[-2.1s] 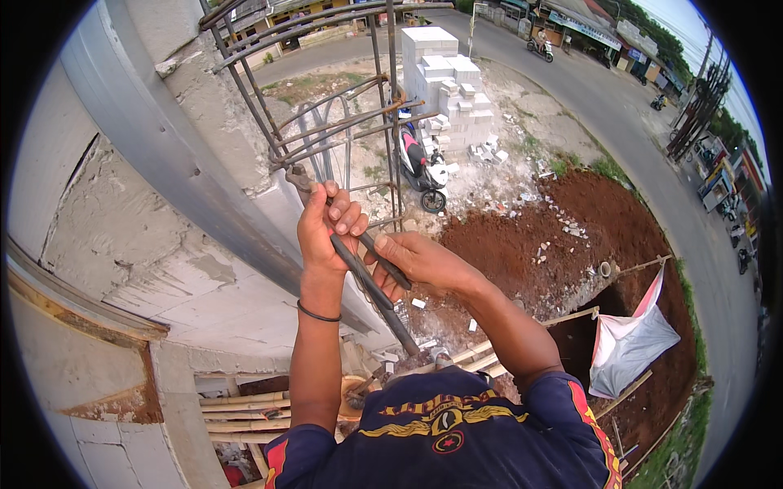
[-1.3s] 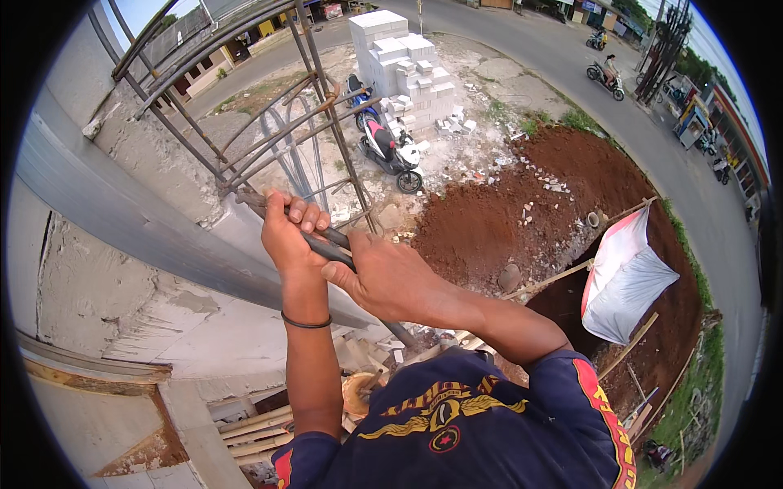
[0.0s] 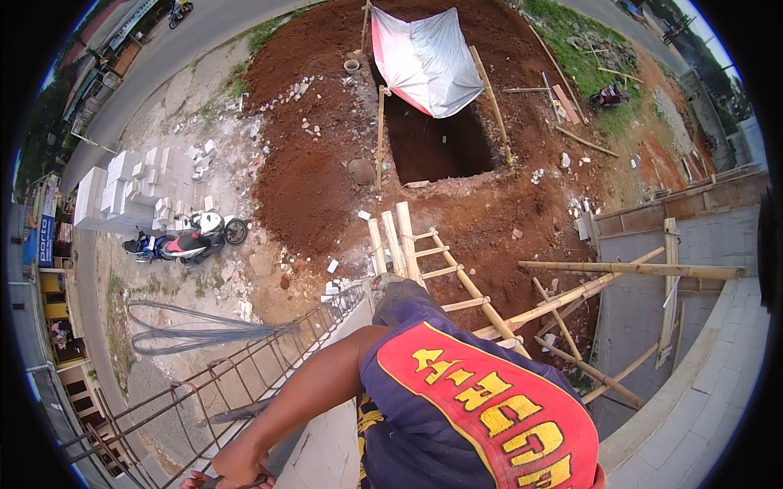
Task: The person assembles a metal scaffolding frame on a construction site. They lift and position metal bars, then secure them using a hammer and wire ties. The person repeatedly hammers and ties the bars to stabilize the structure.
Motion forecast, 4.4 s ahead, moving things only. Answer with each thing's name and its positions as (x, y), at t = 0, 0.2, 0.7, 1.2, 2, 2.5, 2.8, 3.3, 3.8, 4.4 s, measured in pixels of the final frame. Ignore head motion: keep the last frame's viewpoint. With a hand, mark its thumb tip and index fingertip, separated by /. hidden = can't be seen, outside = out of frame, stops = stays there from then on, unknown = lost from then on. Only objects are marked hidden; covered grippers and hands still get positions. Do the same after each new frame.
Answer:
steel tie-wire pincers: (220, 482) (219, 483) (215, 488) (211, 475) outside outside (238, 461) (254, 443) (187, 408) (182, 399)
thin tie wire: hidden hidden hidden (216, 470) outside outside outside (250, 483) (263, 476) (258, 468)
left hand: (163, 483)/(184, 482) (164, 484)/(184, 482) outside/(195, 484) outside/(187, 468) outside outside (234, 483)/(222, 461) (261, 484)/(258, 475) (267, 477)/(263, 473) (263, 467)/(260, 463)
right hand: outside/(248, 486) (210, 482)/outside (223, 471)/(258, 487) (239, 464)/(262, 467) (300, 438)/(301, 442) (280, 432)/(248, 421) (289, 437)/(269, 431) (288, 412)/(267, 424) (221, 402)/(212, 400) (222, 404)/(208, 396)

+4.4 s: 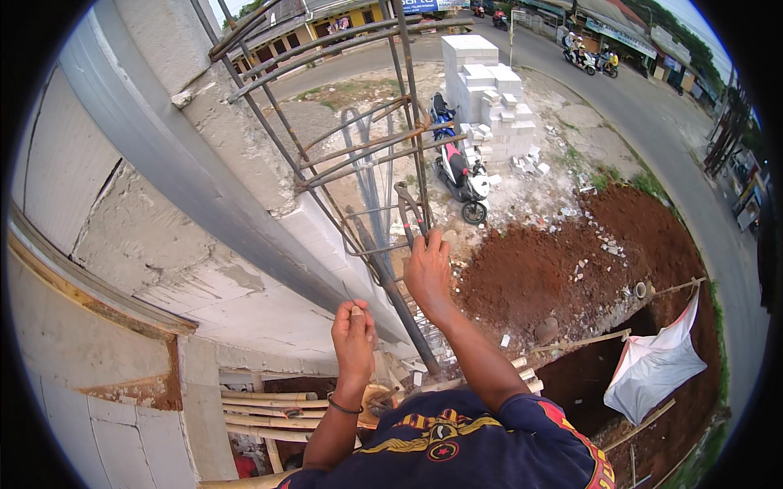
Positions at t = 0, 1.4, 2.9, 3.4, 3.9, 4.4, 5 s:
thin tie wire: (357, 302) (357, 254) (322, 183) (323, 187) (321, 185) stops
left hand: (359, 308)/(365, 306) (340, 246)/(334, 232) (304, 172)/(314, 165) (293, 174)/(306, 131) (317, 203)/(319, 188) (332, 183)/(335, 175) (338, 175)/(337, 165)
right hand: (411, 259)/(420, 247) (376, 222)/(365, 217) (335, 186)/(326, 188) (342, 193)/(332, 190) (344, 187)/(334, 182) (342, 197)/(334, 189) (379, 223)/(373, 214)

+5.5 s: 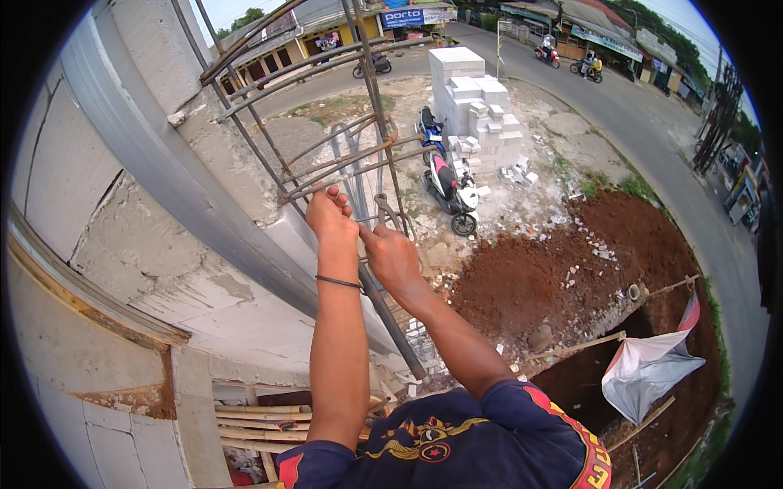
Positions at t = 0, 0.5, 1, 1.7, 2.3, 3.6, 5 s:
steel tie-wire pincers: (390, 221) (393, 232) (383, 230) (346, 230) (351, 233) (339, 221) (346, 237)
thin tie wire: (303, 196) (303, 195) (310, 209) (314, 208) hidden hidden hidden
left hand: (320, 185)/(326, 185) (323, 189)/(331, 189) (323, 218)/(340, 220) (327, 217)/(339, 230) (368, 213)/(346, 222) (364, 223)/(341, 228) (334, 216)/(348, 217)
right hand: (372, 241)/(361, 229) (403, 255)/(418, 242) (390, 267)/(397, 257) (372, 268)/(356, 237) (350, 267)/(341, 246) (340, 256)/(347, 226) (364, 251)/(365, 257)

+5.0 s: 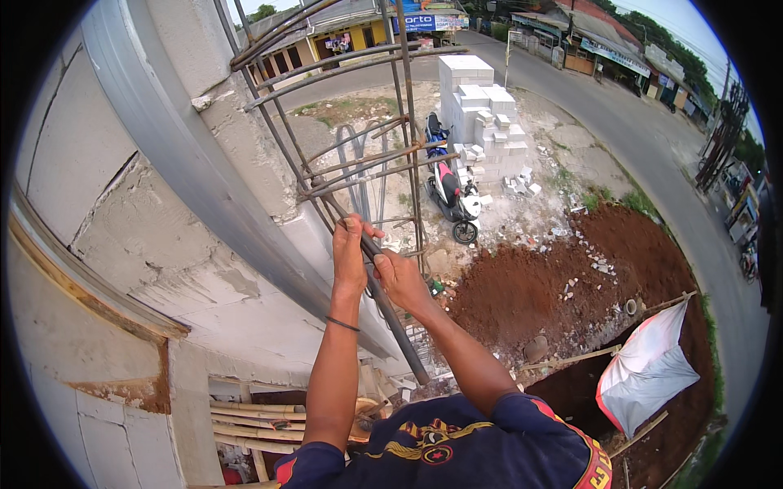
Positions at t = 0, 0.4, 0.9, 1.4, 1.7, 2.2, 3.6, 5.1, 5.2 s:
right hand: (378, 254)/(377, 260) (381, 248)/(378, 268) (388, 238)/(369, 279) (377, 258)/(372, 261) (394, 247)/(370, 266) (387, 256)/(372, 259) (402, 237)/(379, 264) (382, 265)/(380, 258) (380, 268)/(387, 252)

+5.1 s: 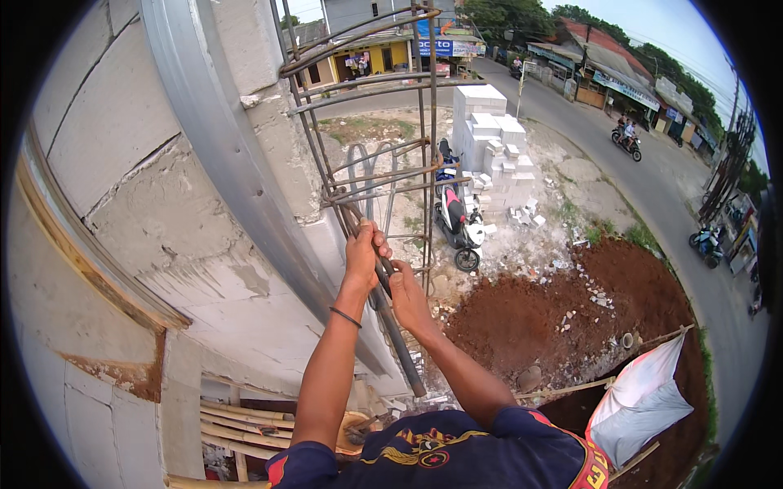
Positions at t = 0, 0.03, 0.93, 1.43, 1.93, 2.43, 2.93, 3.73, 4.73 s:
steel tie-wire pincers: (371, 251) (372, 250) (368, 245) (376, 244) (374, 246) (376, 246) (373, 247) (405, 305) (377, 318)
thin tie wire: hidden hidden hidden hidden hidden hidden hidden (385, 281) (348, 304)
left hand: (363, 216)/(375, 229) (365, 215)/(376, 229) (364, 218)/(380, 221) (375, 214)/(379, 224) (375, 216)/(378, 225) (376, 212)/(376, 224) (373, 209)/(372, 227) (390, 293)/(399, 286) (348, 310)/(359, 307)
right hand: (391, 270)/(389, 265) (388, 273)/(396, 260) (397, 262)/(376, 287) (405, 256)/(388, 271) (386, 268)/(391, 266) (396, 266)/(392, 268) (400, 263)/(386, 266) (409, 340)/(407, 335) (405, 353)/(401, 334)

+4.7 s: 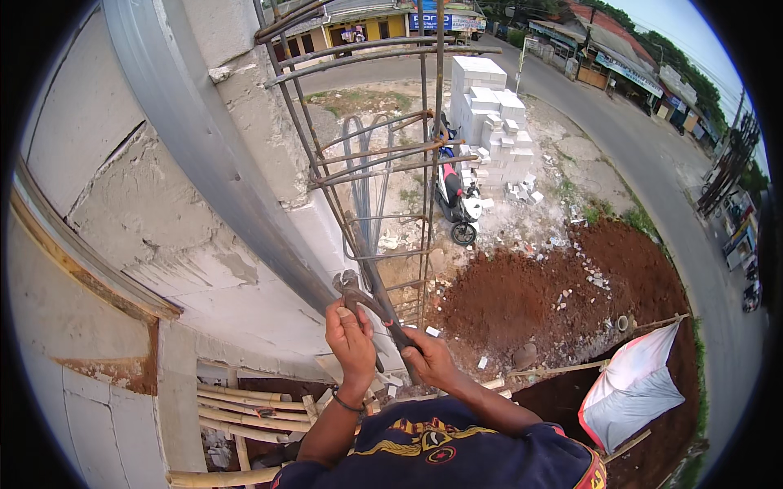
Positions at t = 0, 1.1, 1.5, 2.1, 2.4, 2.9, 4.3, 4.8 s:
steel tie-wire pincers: (373, 313) (381, 324) (386, 314) (394, 270) (407, 232) (411, 232) (415, 237) (415, 237)
thin tie wire: (341, 300) (342, 298) (341, 290) (286, 301) (328, 313) (338, 310) (346, 313) (348, 311)
left hand: (342, 306)/(354, 302) (347, 308)/(360, 309) (328, 296)/(336, 299) (283, 309)/(296, 312) (326, 313)/(338, 321) (336, 312)/(353, 325) (276, 298)/(301, 286) (303, 294)/(311, 272)
right hand: (403, 349)/(399, 329) (396, 357)/(384, 345) (397, 367)/(381, 340) (404, 312)/(405, 294) (401, 274)/(411, 256) (402, 277)/(417, 258) (389, 329)/(380, 340) (392, 327)/(382, 338)

